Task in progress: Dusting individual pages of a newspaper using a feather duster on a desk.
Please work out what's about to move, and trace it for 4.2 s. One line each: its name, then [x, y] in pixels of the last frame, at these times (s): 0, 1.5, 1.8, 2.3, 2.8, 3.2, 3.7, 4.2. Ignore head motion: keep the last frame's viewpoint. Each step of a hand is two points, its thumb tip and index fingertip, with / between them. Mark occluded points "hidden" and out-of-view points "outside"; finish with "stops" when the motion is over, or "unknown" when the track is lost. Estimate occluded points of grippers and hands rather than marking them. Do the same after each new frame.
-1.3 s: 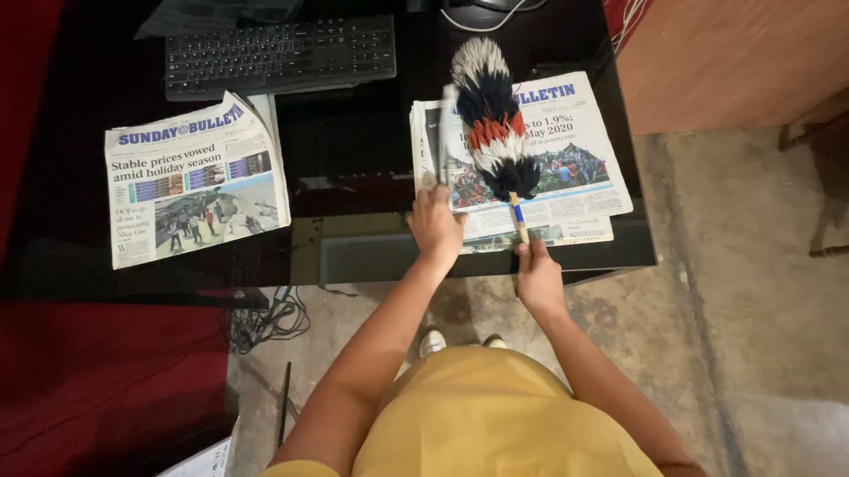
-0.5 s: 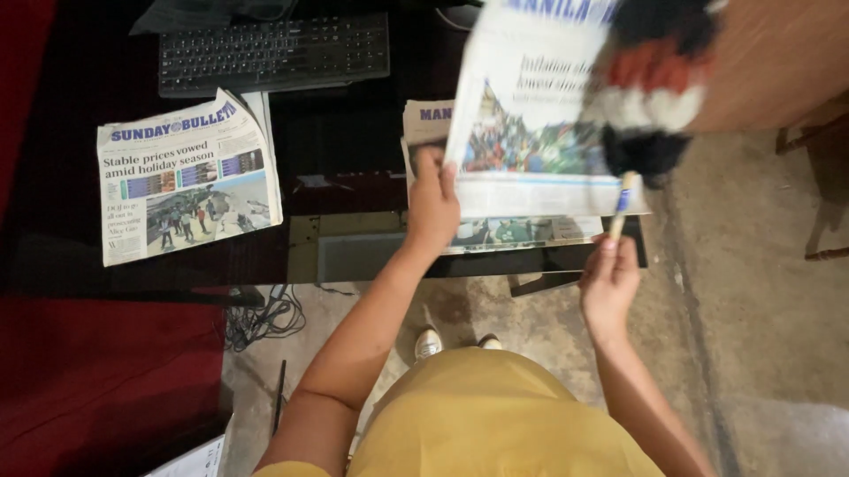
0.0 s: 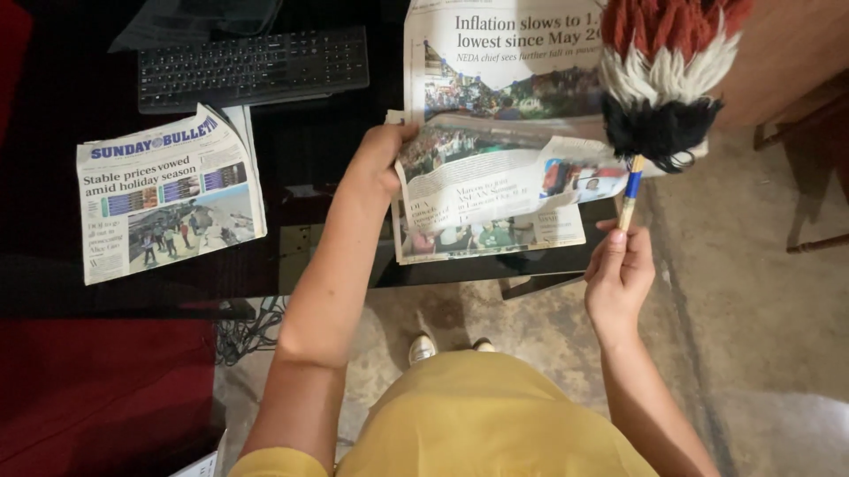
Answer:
black, red and white feather duster: [667, 33] [524, 76] [492, 83] [495, 117] [560, 157] [592, 222] [665, 196] [662, 141]
Manila Bulletin newspaper with inflation headline: [531, 122] [497, 143] [495, 146] [494, 146] [491, 142] [496, 141] [502, 138] [505, 140]
left hand: [409, 126]/[411, 128] [430, 149]/[410, 138] [427, 149]/[404, 142] [416, 153]/[410, 142] [414, 150]/[408, 139] [410, 152]/[410, 141] [493, 224]/[500, 199] [527, 271]/[532, 263]
right hand: [623, 232]/[601, 227] [523, 192]/[541, 158] [525, 192]/[534, 159] [541, 228]/[535, 194] [572, 288]/[572, 254] [600, 360]/[607, 323] [637, 332]/[656, 302] [636, 289]/[653, 258]

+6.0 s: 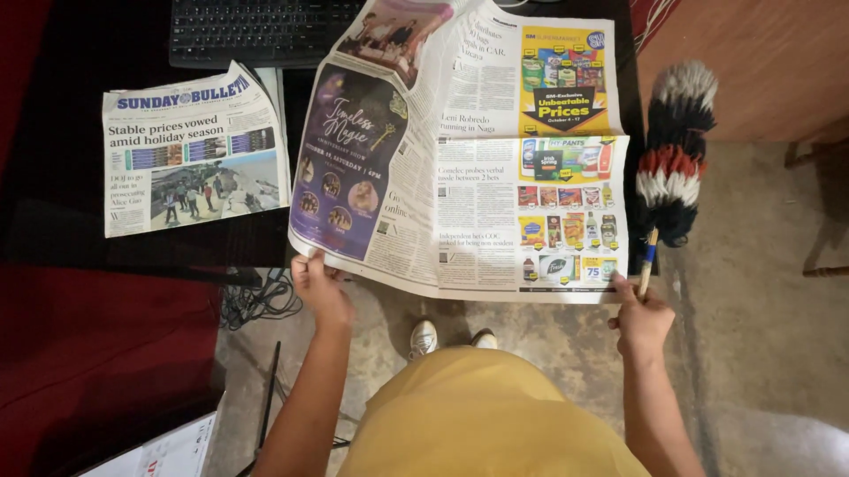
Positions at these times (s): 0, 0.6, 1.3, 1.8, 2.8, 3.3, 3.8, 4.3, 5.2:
black, red and white feather duster: [670, 164] [690, 159] [789, 194] [788, 182] [455, 162] [502, 95] [532, 70] [567, 68] [642, 142]
Manila Bulletin newspaper with inflation headline: [458, 148] [455, 147] [498, 174] [491, 166] [481, 148] [478, 149] [477, 147] [482, 139] [482, 139]
left hand: [318, 249]/[314, 258] [321, 257]/[321, 259] [369, 327]/[370, 325] [362, 317]/[366, 314] [339, 264]/[323, 260] [340, 269]/[324, 263] [337, 265]/[322, 261] [495, 281]/[494, 250] [506, 283]/[499, 288]
right hand: [619, 272]/[621, 289] [618, 273]/[615, 284] [688, 301]/[684, 308] [684, 293]/[681, 298] [544, 240]/[556, 243] [555, 206]/[566, 211] [561, 183]/[566, 189] [579, 200]/[578, 173] [632, 280]/[630, 253]

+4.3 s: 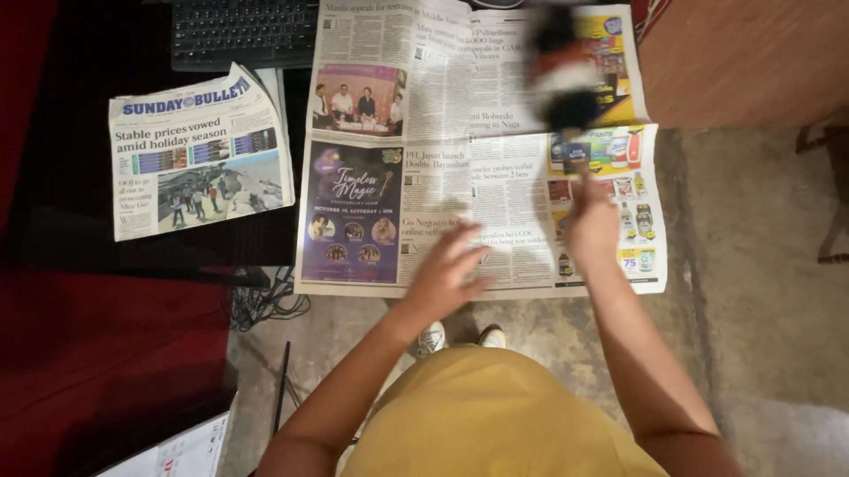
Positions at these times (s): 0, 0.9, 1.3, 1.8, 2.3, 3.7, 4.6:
black, red and white feather duster: [561, 60] [641, 131] [655, 187] [729, 214] [743, 168] [639, 156] [702, 154]
left hand: [497, 279]/[494, 247] [509, 280]/[502, 285] [499, 279]/[498, 277] [513, 278]/[502, 278] [571, 232]/[563, 239] [387, 235]/[378, 224] [337, 238]/[324, 235]
right hand: [579, 194]/[577, 166] [636, 272]/[634, 245] [658, 333]/[667, 304] [695, 359]/[709, 325] [683, 315]/[702, 290] [662, 290]/[664, 261] [659, 288]/[669, 308]

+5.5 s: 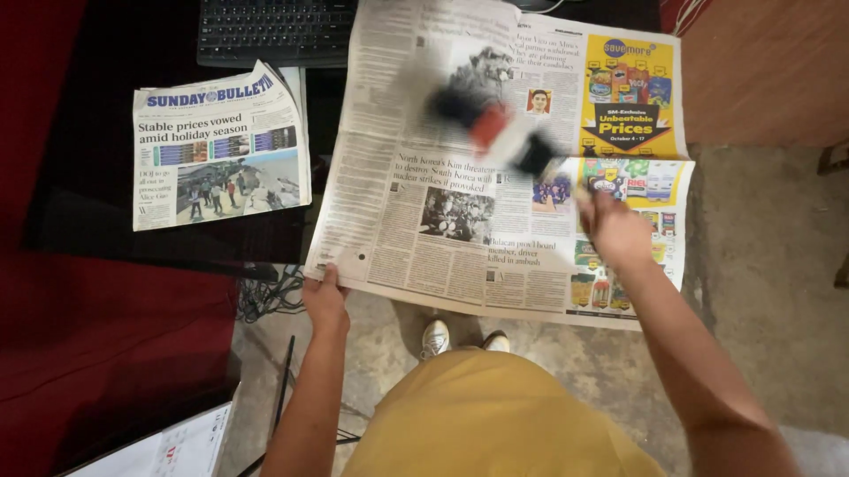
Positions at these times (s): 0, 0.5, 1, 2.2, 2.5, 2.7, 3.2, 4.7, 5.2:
black, red and white feather duster: [488, 126] [510, 53] [566, 91] [626, 252] [546, 268] [676, 260] outside [642, 189] [607, 143]
left hand: [329, 263]/[322, 260] [328, 264]/[320, 258] [348, 239]/[285, 248] [519, 299]/[531, 292] [527, 302]/[533, 297] [521, 302]/[526, 292] [525, 297]/[517, 291] [411, 194]/[393, 199] [344, 222]/[334, 220]
right hand: [580, 203]/[600, 210] [552, 164]/[558, 178] [606, 225]/[614, 216] [649, 403]/[654, 364] [610, 416]/[602, 372] [678, 411]/[685, 371] [733, 341]/[762, 317] [623, 338]/[642, 308] [606, 294]/[611, 257]

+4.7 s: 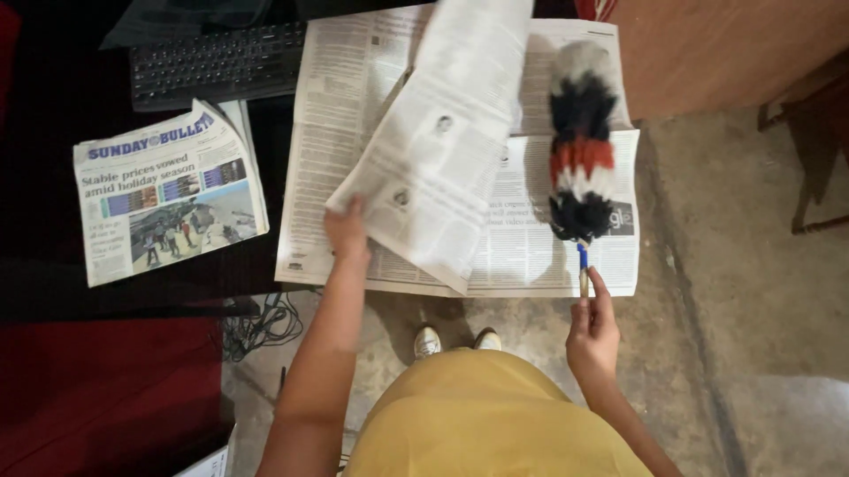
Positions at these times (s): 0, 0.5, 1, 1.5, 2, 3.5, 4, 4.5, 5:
black, red and white feather duster: [581, 158] [540, 117] [533, 118] [424, 141] [408, 70] [506, 174] [507, 232] [662, 154] [723, 126]
Manila Bulletin newspaper with inflation headline: [462, 146] [453, 149] [451, 148] [460, 151] [457, 152] [455, 129] stops
left hand: [363, 194]/[348, 202] [305, 232]/[295, 232] [281, 270]/[274, 269] [289, 262]/[286, 261] [286, 258]/[282, 256] [476, 273]/[472, 278] [484, 274]/[472, 271] [495, 275]/[510, 264] [512, 262]/[501, 251]
right hand: [585, 303]/[598, 271] [562, 263]/[561, 226] [565, 252]/[569, 214] [520, 214]/[537, 215] [479, 165]/[490, 169] [576, 296]/[581, 289] [597, 348]/[602, 334] [656, 299]/[640, 299] [671, 288]/[648, 283]

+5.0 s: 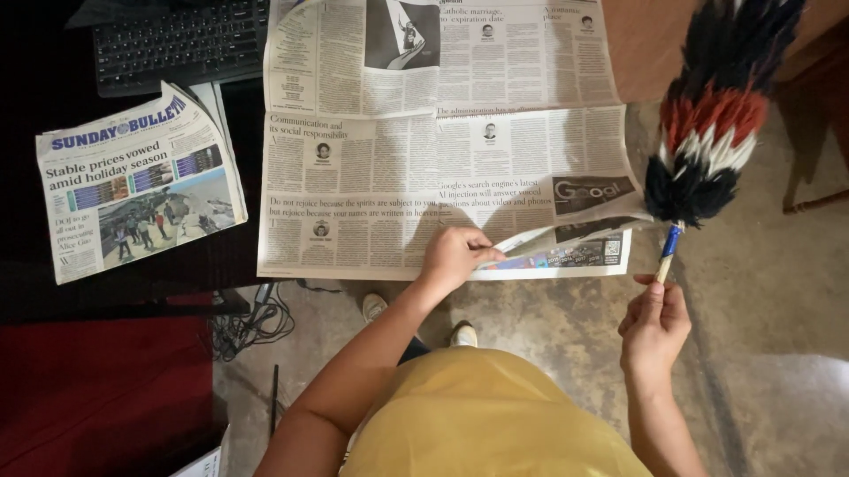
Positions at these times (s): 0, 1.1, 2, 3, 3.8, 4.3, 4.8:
black, red and white feather duster: [714, 117] [579, 144] [519, 98] [529, 109] [346, 192] [363, 248] [413, 235]
Manila Bulletin newspaper with inflation headline: [440, 130] [440, 134] [451, 138] [462, 154] [457, 161] [461, 158] [462, 156]
left hand: [503, 261]/[492, 249] [413, 230]/[403, 235] [318, 224]/[314, 232] [295, 273]/[282, 278] [295, 289]/[268, 285] [297, 279]/[288, 289] [295, 194]/[285, 203]
right hand: [665, 283]/[642, 279] [580, 275]/[565, 276] [558, 216]/[553, 185] [596, 243]/[585, 206] [486, 208]/[447, 187] [520, 278]/[485, 268] [551, 306]/[531, 291]

